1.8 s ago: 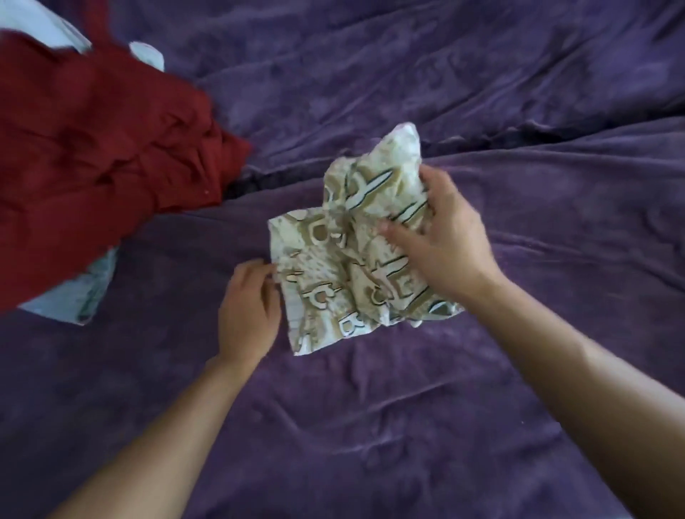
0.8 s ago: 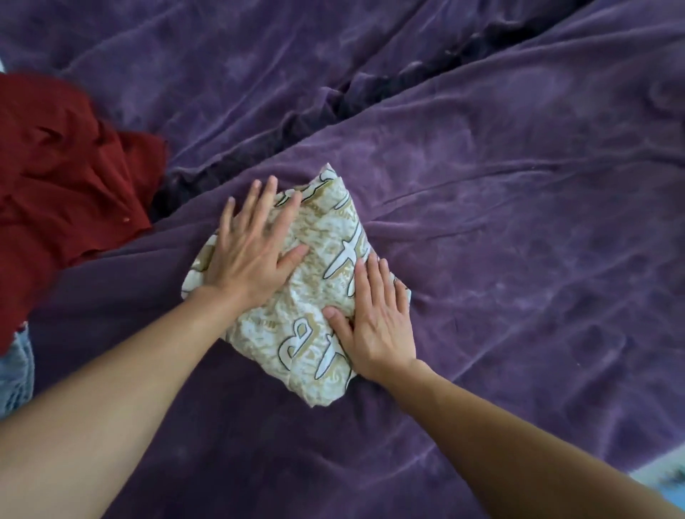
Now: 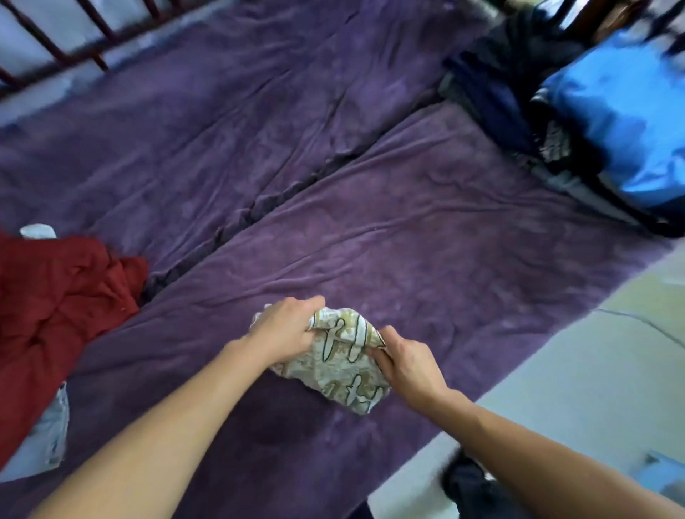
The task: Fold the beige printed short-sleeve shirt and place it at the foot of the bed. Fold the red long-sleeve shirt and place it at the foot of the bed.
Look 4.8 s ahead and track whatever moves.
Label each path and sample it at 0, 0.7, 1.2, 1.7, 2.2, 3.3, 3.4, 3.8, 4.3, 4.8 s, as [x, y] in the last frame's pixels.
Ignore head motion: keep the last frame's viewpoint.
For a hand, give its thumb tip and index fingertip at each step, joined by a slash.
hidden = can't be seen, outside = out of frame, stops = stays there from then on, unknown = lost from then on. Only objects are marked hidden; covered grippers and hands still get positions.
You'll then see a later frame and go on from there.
beige printed short-sleeve shirt: [330, 355] outside outside [577, 5] [572, 4] outside outside outside hidden hidden
left hand: [312, 327]/[312, 317] outside outside outside [544, 57]/[524, 39] [556, 312]/[541, 319] [548, 384]/[520, 379] outside outside outside
right hand: [371, 346]/[386, 348] outside outside [596, 23]/[595, 37] [555, 52]/[551, 31] [599, 209]/[578, 196] [589, 238]/[561, 220] outside/[342, 480] outside outside

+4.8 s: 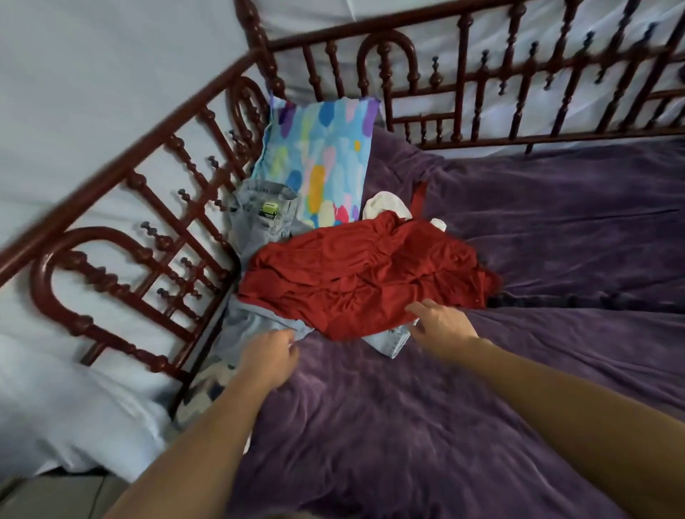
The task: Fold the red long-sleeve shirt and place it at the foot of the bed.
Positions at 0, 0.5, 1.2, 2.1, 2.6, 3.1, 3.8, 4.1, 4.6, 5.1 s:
red long-sleeve shirt dress: [364, 275] [364, 275] [355, 285] [401, 354] [402, 351] [415, 359] [438, 379] [452, 369] [485, 364] [463, 329]
left hand: [296, 342]/[293, 337] [267, 288]/[261, 270] [256, 315]/[258, 307] [364, 314]/[360, 304] [355, 308]/[352, 308] [381, 397]/[386, 400] [415, 364]/[427, 348] [426, 345]/[415, 333] [567, 304]/[564, 312] [588, 158]/[594, 201]
right hand: [410, 326]/[406, 307] [348, 323]/[355, 312] [340, 330]/[341, 326] [445, 334]/[452, 329] [499, 381]/[503, 378] [479, 284]/[496, 276] [570, 415]/[574, 424] [616, 317]/[606, 316] outside [682, 316]/outside

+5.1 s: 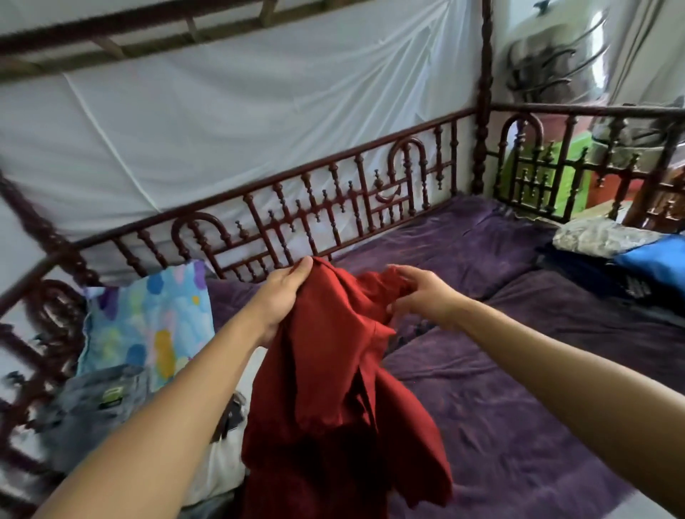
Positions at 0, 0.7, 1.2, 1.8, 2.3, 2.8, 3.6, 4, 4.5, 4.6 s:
red long-sleeve shirt dress: [332, 391] [442, 347] [426, 317] [353, 293] [183, 281] [219, 314] [503, 358] [553, 375] [524, 375] [524, 375]
left hand: [312, 258]/[327, 275] [439, 327]/[415, 319] [428, 289]/[394, 216] [220, 192]/[233, 184] unknown
right hand: [395, 309]/[382, 279] [403, 210]/[414, 229] [443, 176]/[470, 191] [393, 167]/[411, 185] [186, 65]/[216, 111] [292, 165]/[290, 180] [633, 315]/[631, 329] [684, 334]/outside [592, 341]/[591, 327] [564, 350]/[560, 340]

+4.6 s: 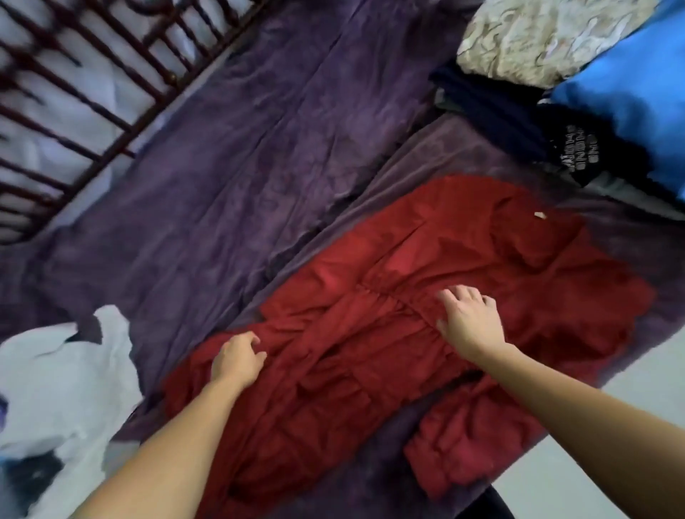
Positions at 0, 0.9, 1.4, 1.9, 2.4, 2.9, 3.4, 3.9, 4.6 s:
red long-sleeve shirt dress: [391, 326] [351, 364] [333, 364] [332, 329] [330, 333] [327, 379] [332, 367] [343, 400] [341, 355]
left hand: [265, 354]/[258, 343] [205, 394]/[168, 378] [170, 393]/[162, 392] [127, 363]/[119, 367] [239, 473]/[205, 448] outside/[189, 517] outside/[254, 508] outside [247, 479]/[237, 449]
right hand: [438, 319]/[438, 294] [295, 309]/[296, 290] [265, 392]/[256, 373] [237, 255]/[238, 238] outside/[282, 473] outside [348, 486]/[351, 469] outside [314, 447]/[304, 418]

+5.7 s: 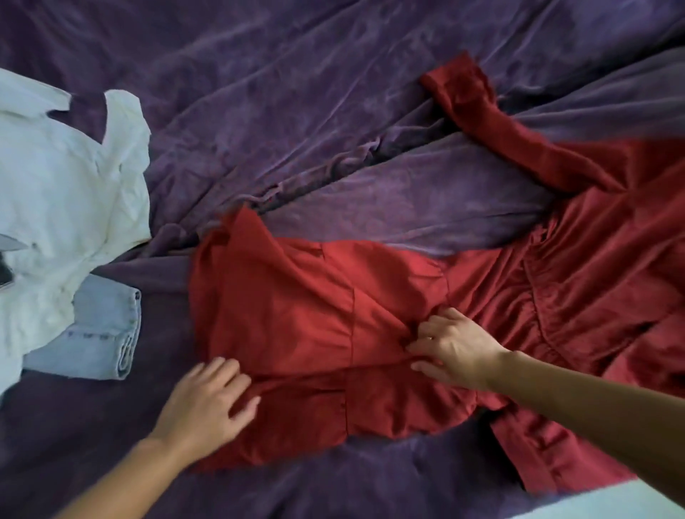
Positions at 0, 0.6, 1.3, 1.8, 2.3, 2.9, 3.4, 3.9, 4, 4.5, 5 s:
red long-sleeve shirt dress: [466, 310] [495, 335] [562, 295] [581, 300] [496, 331] [512, 343] [564, 333] [548, 314] [570, 319] [465, 358] [409, 334]
left hand: [252, 395]/[241, 390] [287, 333]/[281, 312] [480, 142]/[489, 122] [428, 210]/[429, 192] [394, 377]/[394, 335] [552, 466]/[549, 461] [497, 330]/[484, 301] [567, 329]/[551, 294] [554, 319]/[534, 292] [381, 323]/[370, 304] [486, 349]/[487, 312]
right hand: [415, 363]/[411, 348] [446, 323]/[449, 300] [672, 136]/[668, 130] outside outside outside outside outside outside [530, 363]/[515, 328] [562, 346]/[569, 308]

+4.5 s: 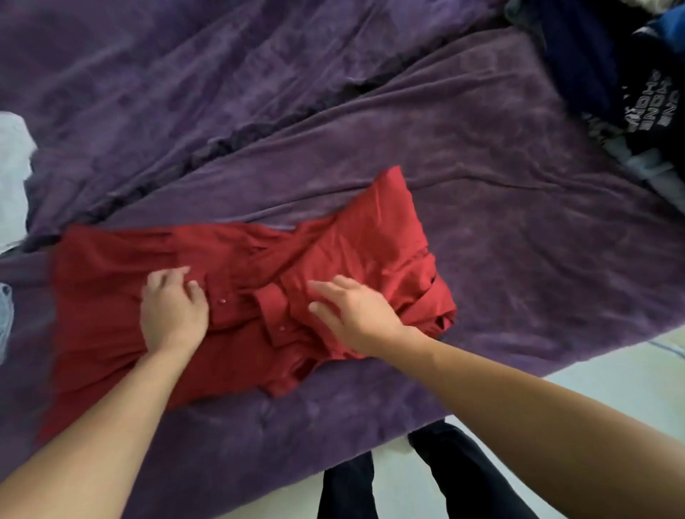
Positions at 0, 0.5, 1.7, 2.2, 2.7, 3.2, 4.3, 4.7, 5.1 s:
red long-sleeve shirt dress: [252, 305] [247, 301] [131, 330] [158, 326] [180, 309] [76, 316] [61, 348] [50, 360] [193, 349]
left hand: [188, 284]/[185, 270] [325, 310]/[329, 278] outside/[9, 318] [144, 291]/[114, 259] [165, 257]/[154, 224] [43, 299]/[37, 284] [91, 321]/[154, 264] [51, 304]/[75, 279] [148, 293]/[160, 266]
right hand: [312, 305]/[312, 279] [379, 298]/[395, 266] [92, 341]/[106, 305] [212, 304]/[245, 277] [263, 273]/[288, 276] [103, 283]/[124, 260] [71, 379]/[155, 339] [103, 380]/[136, 351] [265, 387]/[290, 338]

